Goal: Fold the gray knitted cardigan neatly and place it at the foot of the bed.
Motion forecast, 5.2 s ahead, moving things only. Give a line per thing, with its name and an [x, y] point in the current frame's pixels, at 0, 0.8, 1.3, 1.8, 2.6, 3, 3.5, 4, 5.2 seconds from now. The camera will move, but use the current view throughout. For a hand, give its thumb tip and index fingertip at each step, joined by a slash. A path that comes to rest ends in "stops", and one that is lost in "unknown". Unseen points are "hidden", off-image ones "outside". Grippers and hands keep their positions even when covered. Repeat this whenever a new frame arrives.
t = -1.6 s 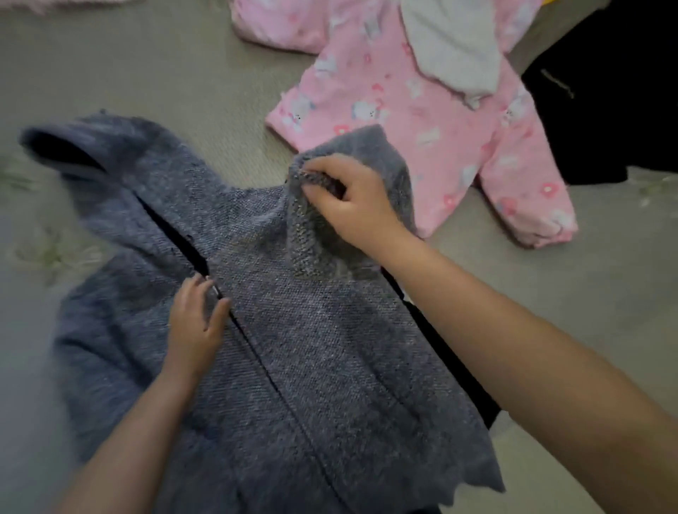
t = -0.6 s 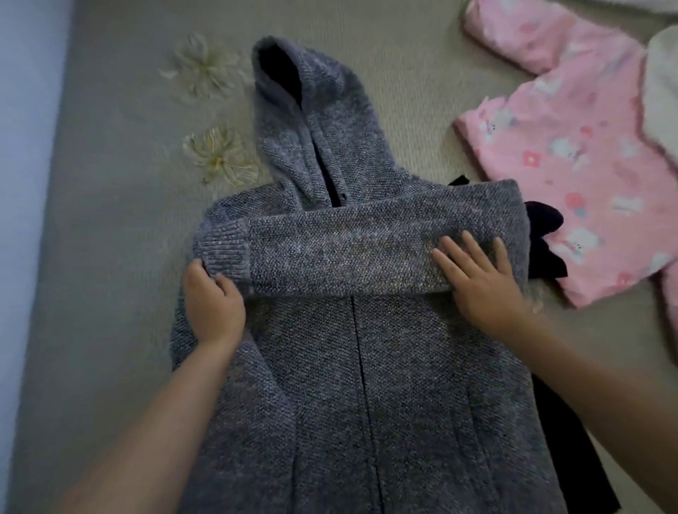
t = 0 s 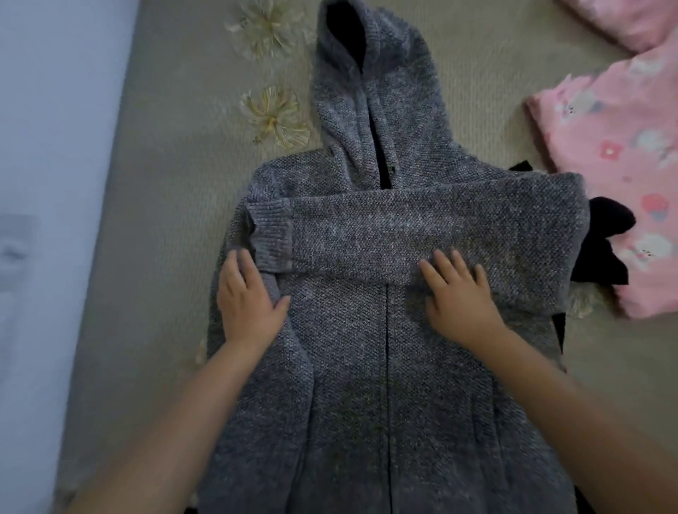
gray knitted hooded cardigan: [387, 313] [369, 350] [359, 374] [424, 358] [410, 298] [390, 296] [378, 292] [381, 291] [373, 236]
left hand: [287, 293]/[236, 250] [186, 493]/[188, 485] [76, 427]/[80, 413] [491, 227]/[494, 226] [339, 161]/[329, 158] [318, 293]/[301, 240] [198, 291]/[213, 261] [308, 221]/[301, 184] [324, 167]/[300, 155]
right hand: [423, 292]/[420, 253] [345, 373]/[339, 335] [345, 370]/[341, 334] [520, 347]/[532, 310] [613, 214]/[603, 228] [445, 254]/[450, 196] [431, 274]/[403, 231] [458, 271]/[443, 227] [403, 64]/[405, 68]

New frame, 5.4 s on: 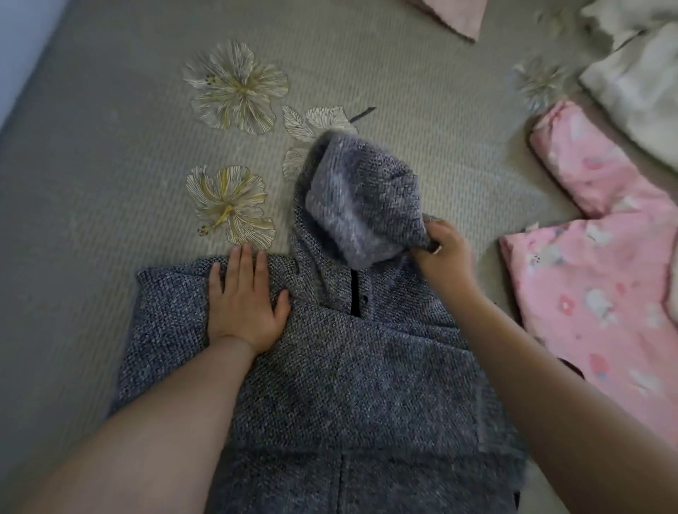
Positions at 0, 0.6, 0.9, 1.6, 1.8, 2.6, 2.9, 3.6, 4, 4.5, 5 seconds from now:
gray knitted hooded cardigan: [339, 403] outside outside outside outside outside outside outside outside outside outside
left hand: [285, 287]/[256, 245] [304, 356]/[305, 370] [280, 481]/[283, 452] outside/[299, 457] outside outside outside outside outside outside outside
right hand: [413, 248]/[411, 233] [444, 492]/[409, 475] outside outside/[358, 506] outside outside outside outside outside outside outside

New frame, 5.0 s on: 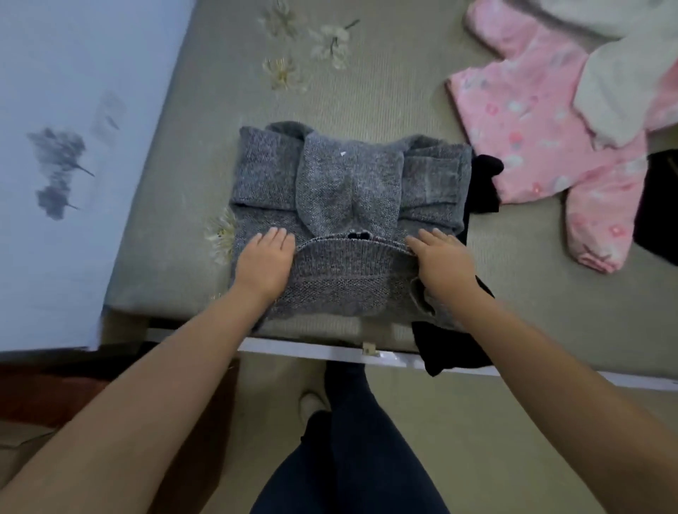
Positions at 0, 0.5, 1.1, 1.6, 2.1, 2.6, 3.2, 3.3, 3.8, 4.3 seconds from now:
gray knitted hooded cardigan: [350, 223] [366, 171] [354, 196] [363, 188] [365, 188] [436, 251] [444, 261] [445, 258] [463, 261] [477, 276]
left hand: [282, 248]/[291, 220] [305, 94]/[315, 70] [301, 159]/[285, 147] [267, 171]/[239, 164] [272, 203]/[267, 202] [385, 225]/[391, 222] [376, 204]/[403, 207] [388, 206]/[417, 209] [424, 226]/[436, 235] [447, 249]/[456, 263]
right hand: [424, 252]/[407, 231] [437, 115]/[420, 100] [403, 166]/[411, 156] [341, 207]/[356, 185] [402, 205]/[385, 206] [465, 295]/[465, 282] [343, 257]/[385, 253] [359, 261]/[385, 256] [410, 327]/[421, 308] [382, 336]/[421, 337]

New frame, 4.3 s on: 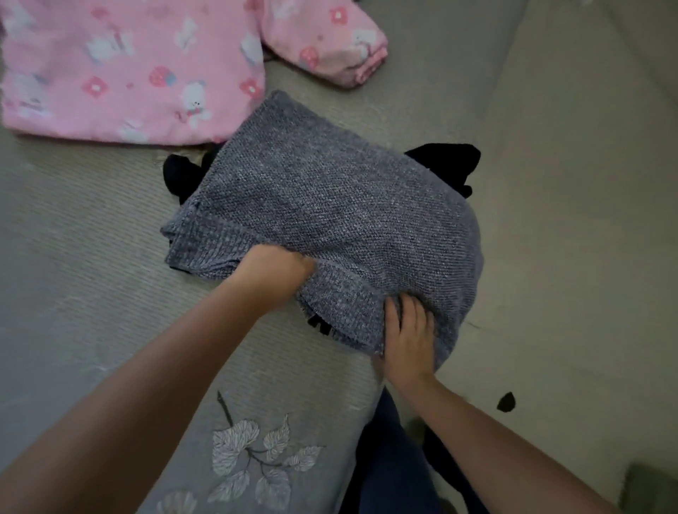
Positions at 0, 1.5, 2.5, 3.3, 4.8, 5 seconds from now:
gray knitted hooded cardigan: [339, 228] hidden outside outside outside outside

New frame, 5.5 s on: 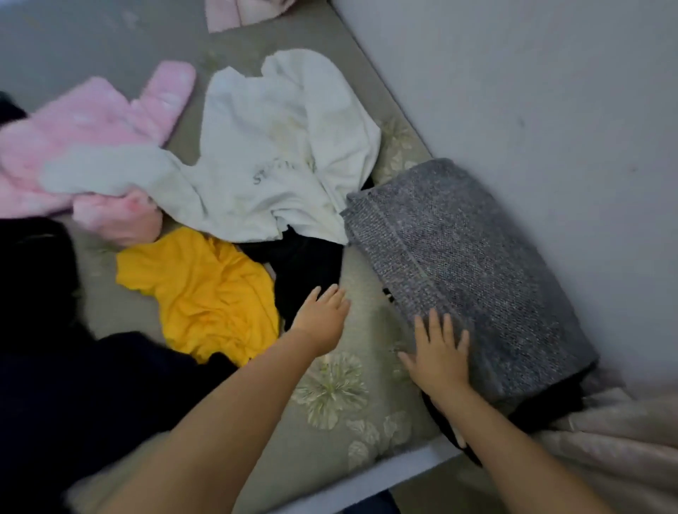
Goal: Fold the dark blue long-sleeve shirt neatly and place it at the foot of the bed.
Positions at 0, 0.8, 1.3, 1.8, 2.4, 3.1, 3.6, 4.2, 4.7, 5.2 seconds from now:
dark blue long-sleeve shirt: [95, 408] [95, 408] [95, 408] [71, 424] [95, 449] [110, 479] [101, 499] outside outside outside
left hand: [340, 317]/[349, 289] outside outside outside outside outside outside [8, 467]/[22, 472] outside unknown
right hand: [397, 346]/[419, 310] outside/[5, 419] [110, 423]/[119, 388] [111, 448]/[122, 445] [47, 481]/[46, 449] outside [78, 465]/[92, 455] [89, 479]/[112, 475] outside unknown

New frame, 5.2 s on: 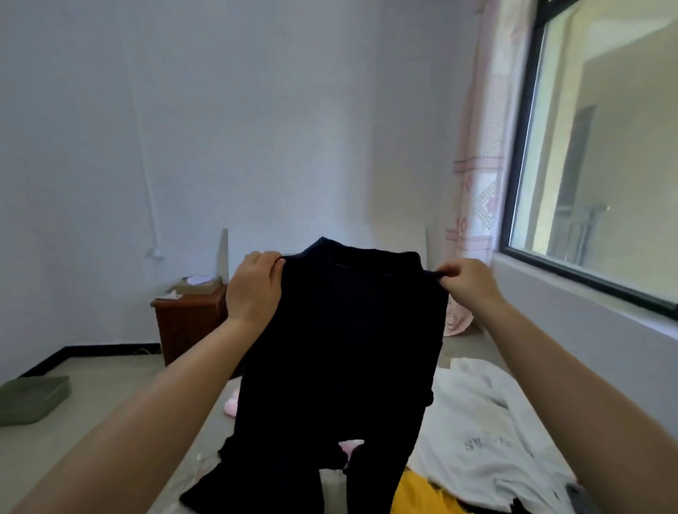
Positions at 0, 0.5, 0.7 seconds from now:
dark blue long-sleeve shirt: [344, 366] [316, 350] [313, 358]
left hand: [274, 255]/[277, 255] [234, 206]/[238, 198] [207, 227]/[217, 217]
right hand: [442, 277]/[428, 272] [449, 222]/[446, 218] [429, 224]/[424, 228]

